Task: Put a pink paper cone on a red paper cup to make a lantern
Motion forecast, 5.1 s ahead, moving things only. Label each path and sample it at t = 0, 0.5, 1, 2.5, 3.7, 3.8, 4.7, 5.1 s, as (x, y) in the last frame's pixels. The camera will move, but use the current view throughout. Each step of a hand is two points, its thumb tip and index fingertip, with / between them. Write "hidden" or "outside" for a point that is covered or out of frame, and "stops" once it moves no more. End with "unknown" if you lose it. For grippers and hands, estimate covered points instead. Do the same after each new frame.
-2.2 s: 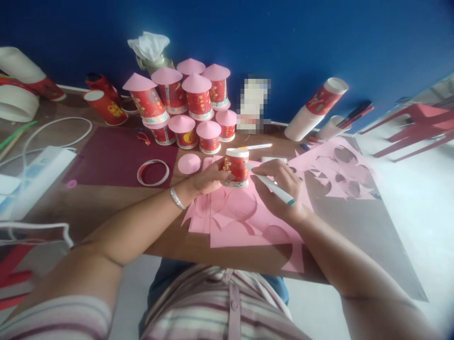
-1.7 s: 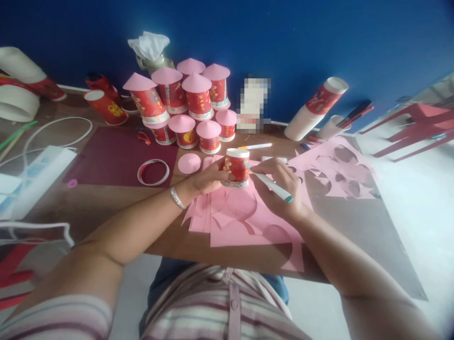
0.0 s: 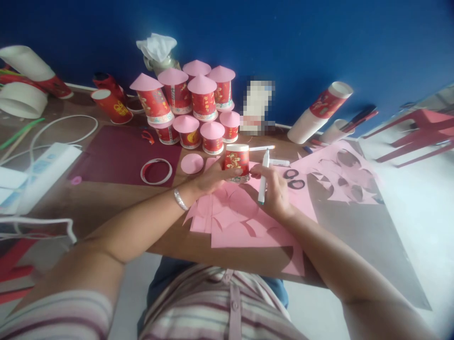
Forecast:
white marker with teal end: (264, 178) (266, 172) (262, 174) (253, 194) (264, 187) (265, 187) (266, 188) (253, 197)
left hand: (245, 169)/(247, 161) (236, 160)/(241, 156) (247, 171)/(242, 157) (244, 178)/(237, 160) (252, 175)/(244, 160) (252, 175)/(244, 161) (248, 173)/(241, 167) (248, 176)/(236, 161)
right hand: (244, 183)/(251, 171) (253, 175)/(253, 166) (252, 177)/(249, 167) (250, 186)/(243, 183) (258, 179)/(252, 175) (259, 179)/(252, 174) (256, 180)/(255, 182) (249, 191)/(243, 189)

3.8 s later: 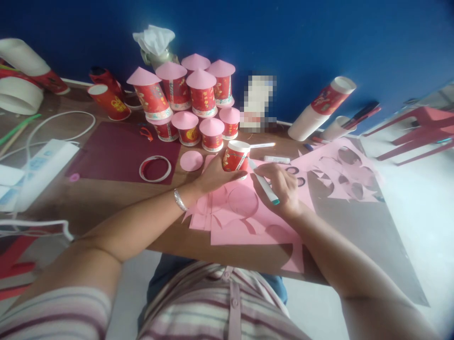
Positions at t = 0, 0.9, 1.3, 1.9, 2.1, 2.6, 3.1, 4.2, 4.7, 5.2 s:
white marker with teal end: (265, 184) (266, 185) (253, 194) (249, 190) (249, 191) (247, 193) (248, 192) (255, 186) (257, 185) (261, 184)
right hand: (259, 176)/(252, 171) (256, 177)/(255, 179) (249, 188)/(242, 186) (249, 184)/(240, 179) (249, 184)/(240, 181) (248, 186)/(237, 184) (251, 186)/(239, 181) (255, 182)/(246, 176) (257, 180)/(248, 174) (256, 178)/(251, 175)

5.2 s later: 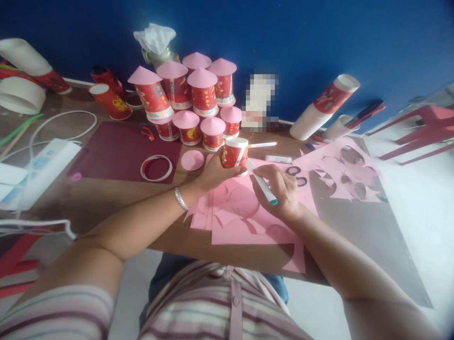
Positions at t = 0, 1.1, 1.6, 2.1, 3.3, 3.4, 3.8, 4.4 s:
white marker with teal end: (262, 184) (253, 193) (248, 190) (257, 186) (265, 184) stops
right hand: (257, 177)/(252, 174) (251, 186)/(243, 184) (251, 186)/(238, 181) (255, 180)/(247, 175) (259, 178)/(253, 172) (258, 181)/(250, 174) (258, 178)/(251, 174) (257, 176)/(252, 173)

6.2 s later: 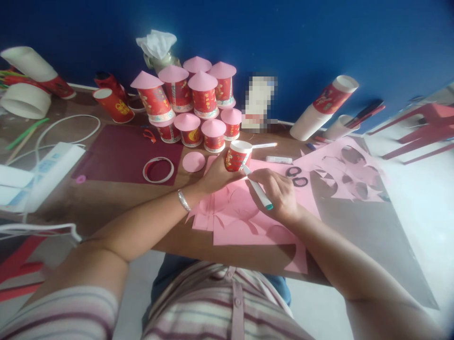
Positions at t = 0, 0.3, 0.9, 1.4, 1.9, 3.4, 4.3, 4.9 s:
red paper cup: (238, 157) (238, 156) (237, 156) (236, 155) (235, 154) (245, 160) (245, 160) (243, 167)
white marker with teal end: (258, 189) (256, 190) (256, 190) (264, 191) (267, 169) (271, 164) (274, 163) (268, 163)
left hand: (254, 172)/(241, 157) (252, 172)/(240, 157) (251, 173)/(240, 157) (250, 170)/(241, 160) (252, 168)/(242, 163) (250, 178)/(240, 146) (249, 175)/(243, 150) (250, 182)/(248, 159)
right hand: (257, 183)/(247, 178) (255, 184)/(246, 179) (252, 185)/(245, 180) (258, 186)/(247, 181) (251, 174)/(256, 164) (251, 173)/(265, 156) (257, 169)/(267, 156) (260, 169)/(260, 159)

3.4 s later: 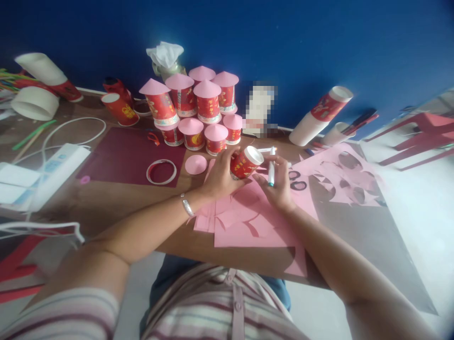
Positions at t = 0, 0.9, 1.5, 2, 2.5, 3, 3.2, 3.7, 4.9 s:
red paper cup: (246, 163) (246, 164) (245, 171) (244, 179) stops
white marker with teal end: (272, 168) (274, 167) (269, 168) (277, 172) (272, 164) (270, 162) (268, 164) (269, 165) (263, 156)
left hand: (251, 181)/(241, 150) (250, 179)/(245, 154) (251, 185)/(249, 162) (237, 160)/(240, 155) (232, 166)/(237, 165) (238, 159)/(242, 156) (240, 161)/(244, 158) (243, 165)/(245, 161) (232, 159)/(241, 154)
right hand: (252, 176)/(266, 160) (258, 173)/(267, 160) (260, 172)/(260, 163) (267, 165)/(259, 158) (266, 162)/(266, 163) (266, 161)/(266, 164) (264, 163)/(263, 165) (260, 163)/(262, 165) (273, 157)/(268, 156)

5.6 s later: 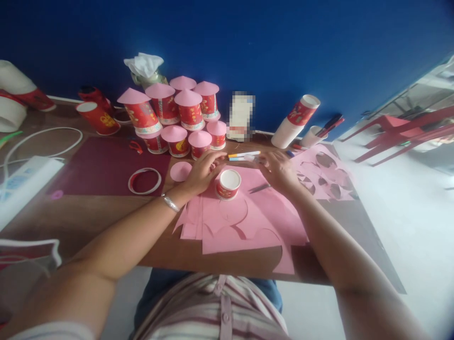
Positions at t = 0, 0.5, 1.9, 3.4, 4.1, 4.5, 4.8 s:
white glue stick: (246, 165) (237, 164) (235, 163) (240, 170) (242, 168) (259, 158) (254, 159)
left hand: (224, 165)/(227, 155) (229, 167)/(230, 162) (230, 167)/(226, 162) (234, 174)/(229, 173) (236, 178)/(232, 164) (235, 199)/(237, 168) (237, 196)/(234, 168)
right hand: (257, 163)/(255, 159) (237, 164)/(235, 162) (241, 165)/(241, 165) (254, 167)/(252, 182) (246, 167)/(245, 163) (268, 148)/(260, 153) (248, 158)/(253, 150)

